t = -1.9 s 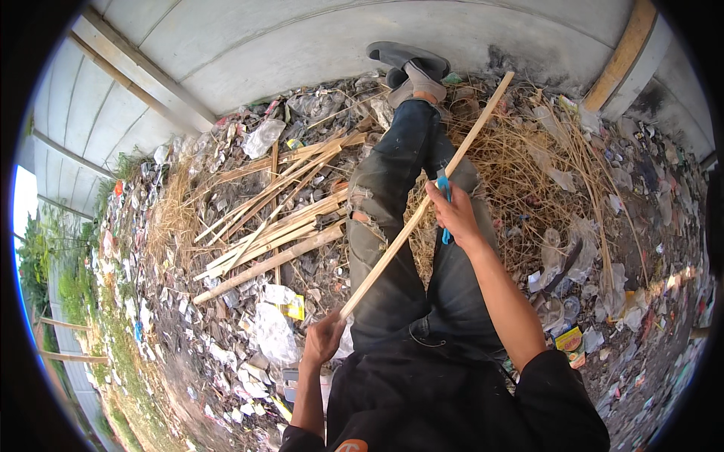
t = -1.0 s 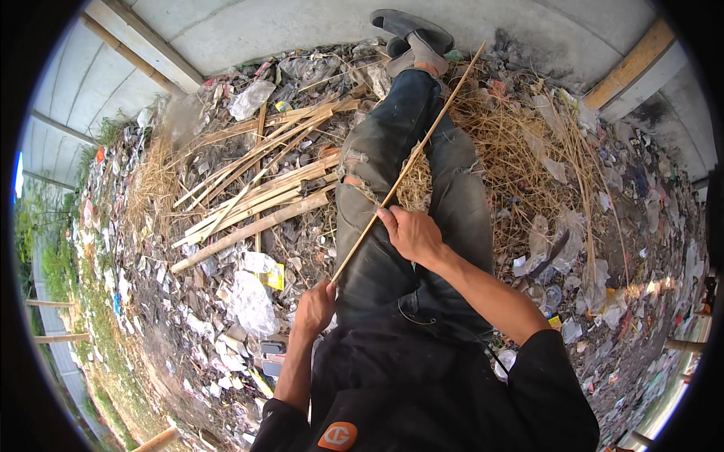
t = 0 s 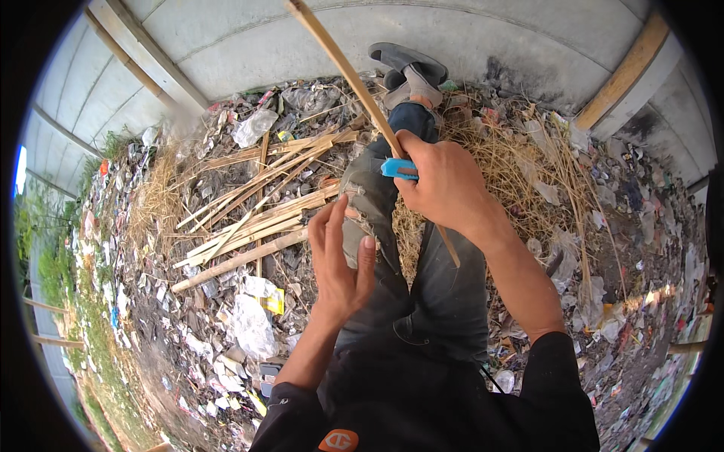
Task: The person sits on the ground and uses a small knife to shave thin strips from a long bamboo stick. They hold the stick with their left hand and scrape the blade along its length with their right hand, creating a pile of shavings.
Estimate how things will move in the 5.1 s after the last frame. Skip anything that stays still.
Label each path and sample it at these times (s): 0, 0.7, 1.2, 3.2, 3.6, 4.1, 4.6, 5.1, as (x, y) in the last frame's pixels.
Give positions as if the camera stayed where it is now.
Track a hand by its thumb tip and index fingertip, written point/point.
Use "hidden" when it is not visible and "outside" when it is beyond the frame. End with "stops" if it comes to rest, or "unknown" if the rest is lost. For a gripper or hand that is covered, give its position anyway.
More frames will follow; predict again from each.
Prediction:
long bamboo stick: (403, 162) (380, 224) (369, 248) (354, 230) (354, 233) (365, 235) (359, 258) (379, 226)
blue utility knife: (400, 169) (418, 202) (361, 274) (386, 201) (395, 187) (438, 155) (539, 125) (395, 234)
left hand: (368, 237)/(343, 203) (348, 278)/(346, 271) (348, 280)/(343, 269) (327, 282)/(325, 271) (326, 289)/(322, 278) (318, 302)/(316, 289) (297, 323)/(296, 312) (369, 263)/(376, 266)
right hand: (400, 176)/(399, 152) (411, 208)/(424, 201) (356, 280)/(374, 280) (376, 206)/(399, 217) (386, 198)/(407, 210) (425, 166)/(439, 182) (534, 116)/(532, 147) (393, 238)/(414, 241)

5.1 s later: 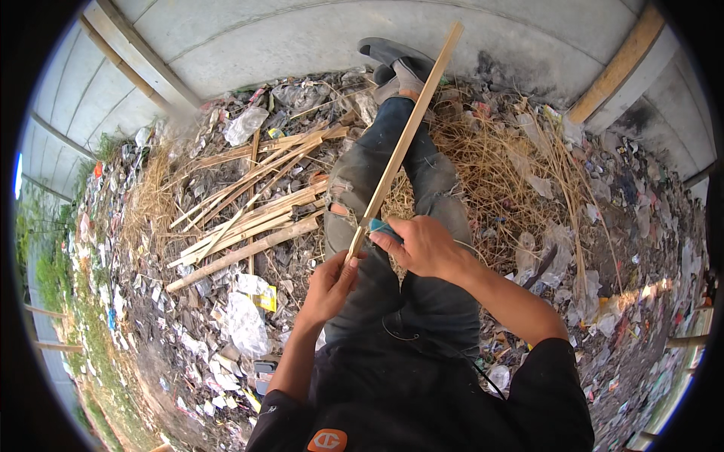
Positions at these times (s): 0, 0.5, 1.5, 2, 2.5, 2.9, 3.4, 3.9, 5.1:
long bamboo stick: (366, 220) (368, 227) (368, 233) (363, 259) (320, 216) (328, 231) (344, 230) (351, 233) (349, 243)
blue utility knife: (382, 228) (353, 260) (373, 247) (480, 146) (510, 157) (500, 174) (496, 190) (437, 238) (353, 265)
left hand: (356, 258)/(364, 261) (349, 269)/(343, 275) (351, 274)/(344, 279) (313, 313)/(307, 315) (285, 301)/(289, 302) (296, 303)/(299, 302) (307, 299)/(309, 299) (324, 290)/(326, 292) (340, 271)/(335, 274)
right hand: (379, 232)/(402, 235) (355, 253)/(375, 255) (372, 241)/(392, 247) (486, 141)/(491, 168) (506, 164)/(518, 160) (496, 178)/(500, 171) (502, 161)/(479, 165) (436, 246)/(442, 238) (346, 272)/(373, 272)

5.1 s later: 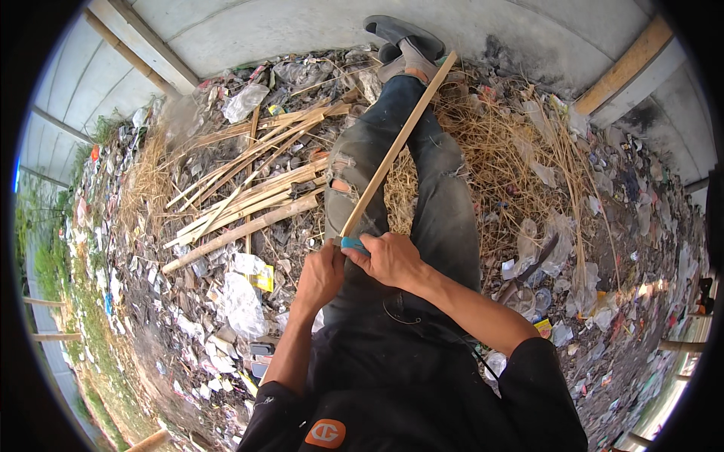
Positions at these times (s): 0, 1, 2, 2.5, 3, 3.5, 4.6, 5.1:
long bamboo stick: (348, 221) (350, 214) (350, 229) (352, 233) (346, 243) (322, 283) (338, 270) (350, 248)
blue utility knife: (353, 244) (400, 160) (407, 190) (362, 241) (358, 241) (377, 207) (469, 145) (460, 153)
left hand: (339, 251)/(334, 254) (337, 242)/(327, 251) (335, 257)/(325, 266) (325, 272)/(323, 266) (318, 291)/(316, 283) (275, 369)/(272, 364) (278, 342)/(275, 341) (295, 311)/(289, 317)
right hand: (345, 251)/(373, 252) (380, 174)/(397, 188) (406, 191)/(417, 213) (356, 245)/(380, 253) (351, 245)/(372, 253) (368, 209)/(392, 221) (468, 144)/(472, 170) (460, 155)/(457, 180)

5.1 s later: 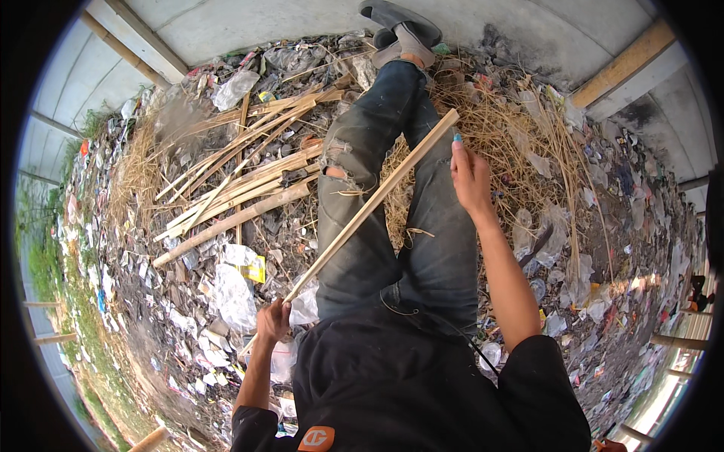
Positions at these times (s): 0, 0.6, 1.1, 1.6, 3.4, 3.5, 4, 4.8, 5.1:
long bamboo stick: (343, 237) (335, 233) (330, 242) (329, 239) (325, 240) (326, 239) (327, 235) (334, 223) (332, 222)
blue utility knife: (458, 141) (421, 153) (504, 120) (460, 139) (490, 128) (480, 130) (411, 151) (440, 120) (441, 115)
left hand: (288, 303)/(282, 309) (278, 295)/(271, 305) (270, 308)/(266, 318) (268, 307)/(263, 317) (267, 313)/(264, 322) (268, 311)/(265, 321) (272, 305)/(269, 316) (278, 294)/(273, 305) (276, 294)/(271, 306)
right hand: (458, 143)/(454, 170) (414, 155)/(431, 173) (504, 119)/(503, 149) (448, 137)/(466, 160) (483, 120)/(484, 143) (465, 123)/(468, 142) (387, 150)/(398, 171) (436, 122)/(444, 140) (439, 115)/(446, 137)

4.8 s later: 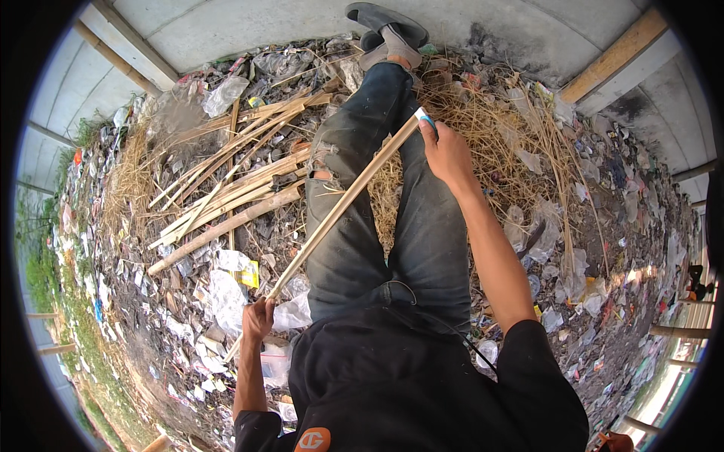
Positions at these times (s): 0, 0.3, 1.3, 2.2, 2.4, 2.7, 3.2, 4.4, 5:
long bamboo stick: (325, 226) (323, 225) (319, 232) (341, 209) (341, 206) (340, 211) (340, 213) stops
blue utility knife: (427, 120) (427, 114) (350, 195) (350, 202) (348, 208) hidden hidden hidden (350, 208)
left hand: (271, 298)/(267, 309) (270, 298)/(265, 310) (279, 298)/(273, 313) (324, 241)/(317, 258) (329, 236)/(320, 254) (330, 234)/(322, 254) (331, 233)/(322, 253) stops
right hand: (422, 122)/(431, 139) (425, 114)/(434, 136) (346, 194)/(367, 212) (346, 202)/(363, 221) (343, 209)/(360, 227) (344, 209)/(359, 230) (346, 210)/(365, 230) (346, 212)/(370, 233) (335, 230)/(351, 233)

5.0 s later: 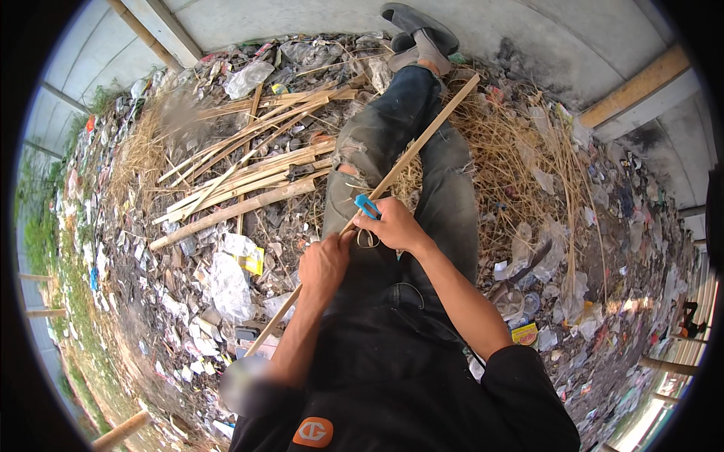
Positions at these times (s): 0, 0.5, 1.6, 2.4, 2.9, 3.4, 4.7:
long bamboo stick: (361, 212) (362, 207) (344, 189) (359, 182) (370, 188) (374, 189) (398, 149)
blue utility knife: (368, 207) (415, 173) (409, 176) (404, 176) (378, 206) (370, 218) (368, 250)
left hand: (348, 234)/(335, 248) (348, 229)/(335, 245) (323, 232)/(322, 233) (334, 228)/(340, 222) (344, 244)/(340, 230) (331, 258)/(326, 244) (344, 233)/(355, 214)
right hand: (351, 226)/(365, 232) (412, 174)/(418, 188) (392, 176)/(403, 184) (394, 180)/(402, 186) (374, 205)/(392, 205) (367, 214)/(387, 218) (360, 258)/(387, 251)

